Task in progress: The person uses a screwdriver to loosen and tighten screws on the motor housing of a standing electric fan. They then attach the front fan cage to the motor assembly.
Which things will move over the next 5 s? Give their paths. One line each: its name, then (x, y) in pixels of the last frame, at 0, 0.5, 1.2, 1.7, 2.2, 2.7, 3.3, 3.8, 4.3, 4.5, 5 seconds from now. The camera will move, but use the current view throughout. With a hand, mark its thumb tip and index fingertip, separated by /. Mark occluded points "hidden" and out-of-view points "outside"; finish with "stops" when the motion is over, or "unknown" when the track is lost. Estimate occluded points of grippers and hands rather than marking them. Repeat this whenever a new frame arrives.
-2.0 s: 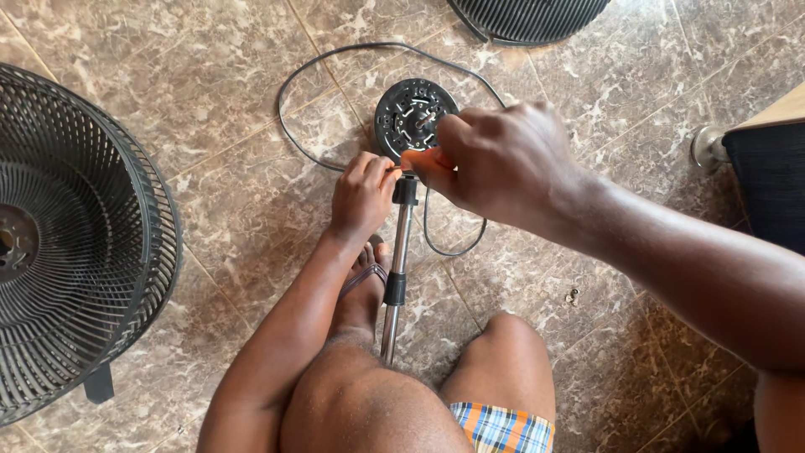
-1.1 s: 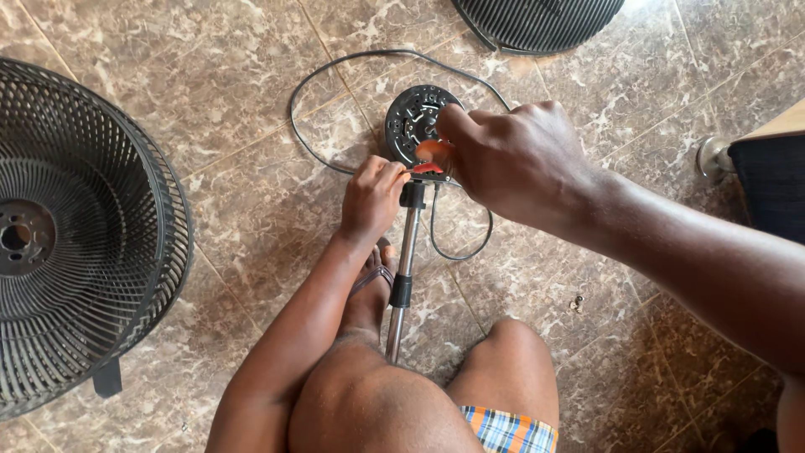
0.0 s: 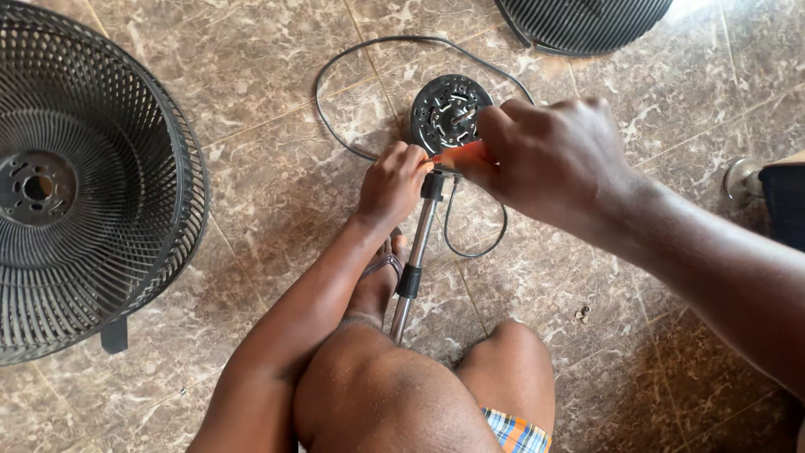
red-handled screwdriver: (463, 152) (465, 148) (452, 150) (449, 155) (458, 136) (452, 149) (451, 145) (448, 154) (453, 155) (443, 159) (450, 152)
right hand: (466, 163)/(504, 157) (466, 158)/(500, 141) (459, 139)/(483, 125) (471, 147)/(510, 146) (461, 145)/(476, 124) (455, 148)/(458, 142) (462, 133)/(498, 134) (452, 152)/(497, 148) (451, 127)/(490, 133) (446, 161)/(461, 151) (447, 158)/(472, 141)

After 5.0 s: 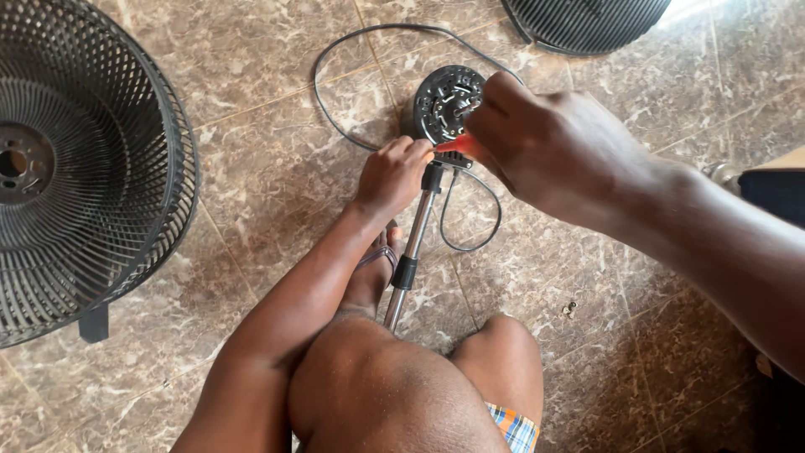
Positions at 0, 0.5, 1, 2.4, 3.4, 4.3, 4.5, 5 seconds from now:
red-handled screwdriver: (460, 143) (464, 140) (449, 148) (449, 138) (439, 157) (450, 135) (435, 138) (568, 126)
right hand: (458, 149)/(483, 134) (467, 156)/(517, 155) (453, 147)/(462, 131) (458, 117)/(497, 127) (433, 167)/(447, 153) (437, 120)/(483, 126) (421, 132)/(468, 133) (627, 117)/(630, 129)

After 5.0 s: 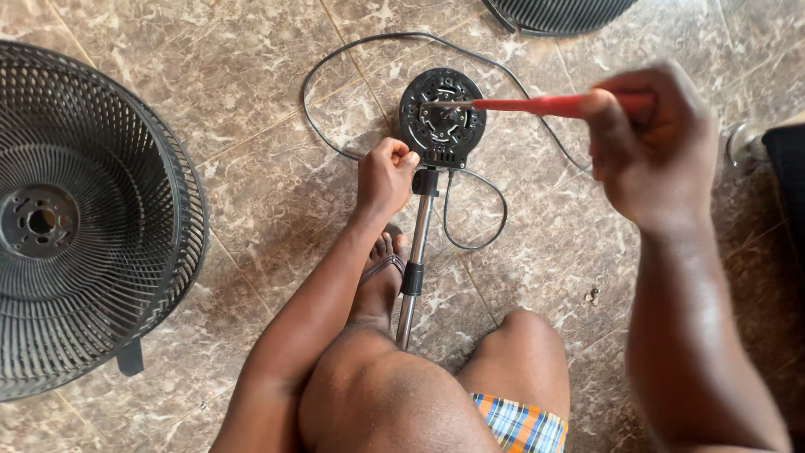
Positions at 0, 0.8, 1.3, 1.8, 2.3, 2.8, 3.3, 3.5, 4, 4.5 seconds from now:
red-handled screwdriver: (551, 106) (575, 170) (512, 188) (557, 169) stops
left hand: (416, 155)/(408, 155) (404, 156)/(397, 155) (378, 163)/(365, 157) (422, 163)/(401, 155) (604, 131)/(604, 119) (572, 123)/(570, 129) (575, 137)/(572, 137) (578, 137)/(570, 138) (573, 141)/(567, 143) (587, 134)/(589, 131)
right hand: (598, 91)/(604, 102) (600, 187)/(597, 189) (502, 222)/(517, 225) (588, 192)/(614, 188) (582, 196)/(605, 187) (578, 196)/(599, 188) (578, 195)/(599, 188) (578, 196)/(599, 188) (574, 194)/(596, 185) (578, 190)/(602, 180)

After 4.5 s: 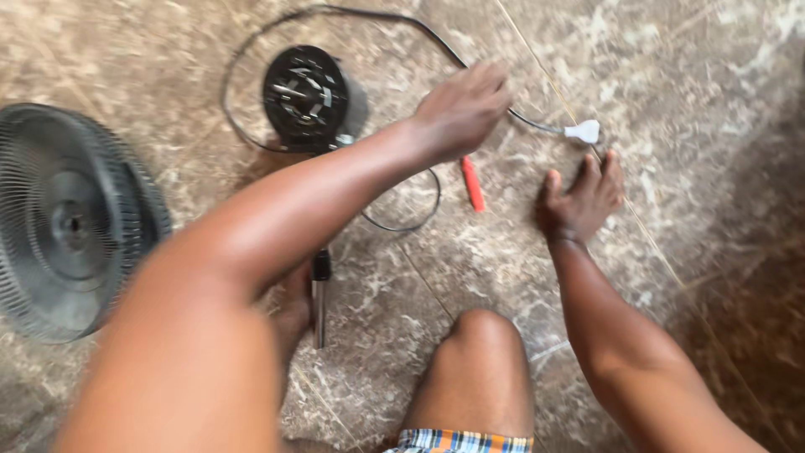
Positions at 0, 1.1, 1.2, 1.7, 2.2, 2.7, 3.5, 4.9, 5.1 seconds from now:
red-handled screwdriver: (468, 174) (468, 174) (468, 174) (468, 174) (468, 174) (470, 145) (361, 58) (358, 175) (369, 175)
black fan motor with metal pole and cord: (309, 99) (336, 84) (320, 95) (349, 87) (356, 90) (379, 93) (390, 97) (392, 141) (387, 138)
left hand: (494, 104)/(502, 99) (351, 229)/(343, 229) (357, 255)/(352, 253) (273, 232)/(271, 232) (305, 157)/(301, 156) (311, 174)/(319, 165) (317, 144)/(320, 156) (371, 191)/(371, 188) (372, 191)/(370, 190)
right hand: (553, 173)/(592, 156) (563, 170)/(603, 150) (558, 168)/(596, 146) (564, 163)/(604, 140) (574, 163)/(617, 139) (492, 163)/(509, 166) (397, 88)/(412, 70) (411, 204)/(417, 193) (418, 205)/(424, 194)

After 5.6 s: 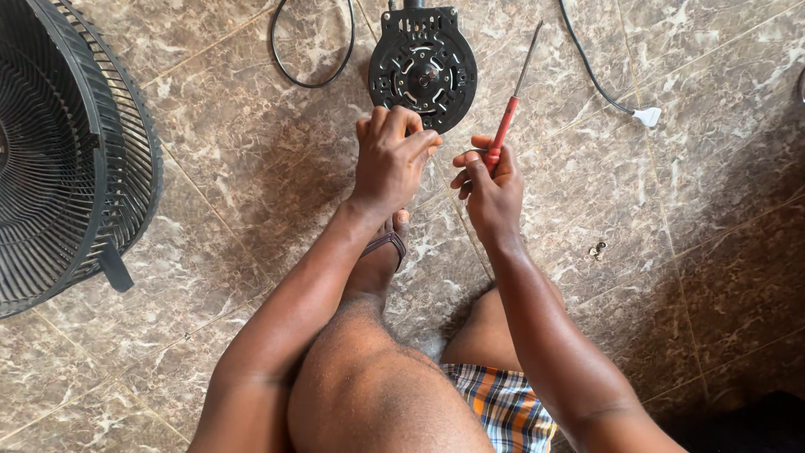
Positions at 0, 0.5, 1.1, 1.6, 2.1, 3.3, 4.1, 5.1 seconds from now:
red-handled screwdriver: (508, 113) (492, 111) (477, 117) (581, 135) (501, 134) (453, 134) (429, 127) (430, 113)
left hand: (440, 150)/(437, 139) (433, 140)/(430, 131) stops
right hand: (473, 154)/(475, 143) (466, 159)/(468, 143) (468, 174)/(475, 147) (626, 150)/(642, 136) (546, 119)/(570, 104) (492, 116)/(511, 99) (466, 95)/(479, 89) (470, 95)/(514, 83)

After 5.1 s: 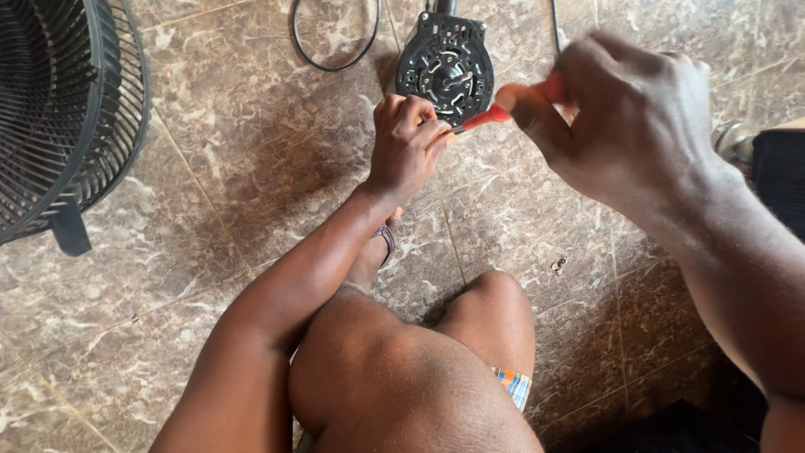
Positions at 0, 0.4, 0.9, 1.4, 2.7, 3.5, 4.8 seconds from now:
red-handled screwdriver: (506, 111) (498, 121) (478, 134) (518, 149) (528, 161) (515, 156) (517, 162)
black fan motor with metal pole and cord: (445, 74) (443, 75) (442, 77) (459, 68) (464, 91) stops
left hand: (452, 142)/(445, 134) (451, 145)/(446, 131) (450, 143)/(445, 134) (457, 130)/(462, 120) (458, 156)/(459, 146) stops
right hand: (524, 103)/(567, 98) (519, 127)/(557, 125) (509, 141)/(482, 135) (490, 163)/(522, 159) (536, 142)/(568, 162) (518, 174)/(519, 143) (508, 170)/(529, 154)

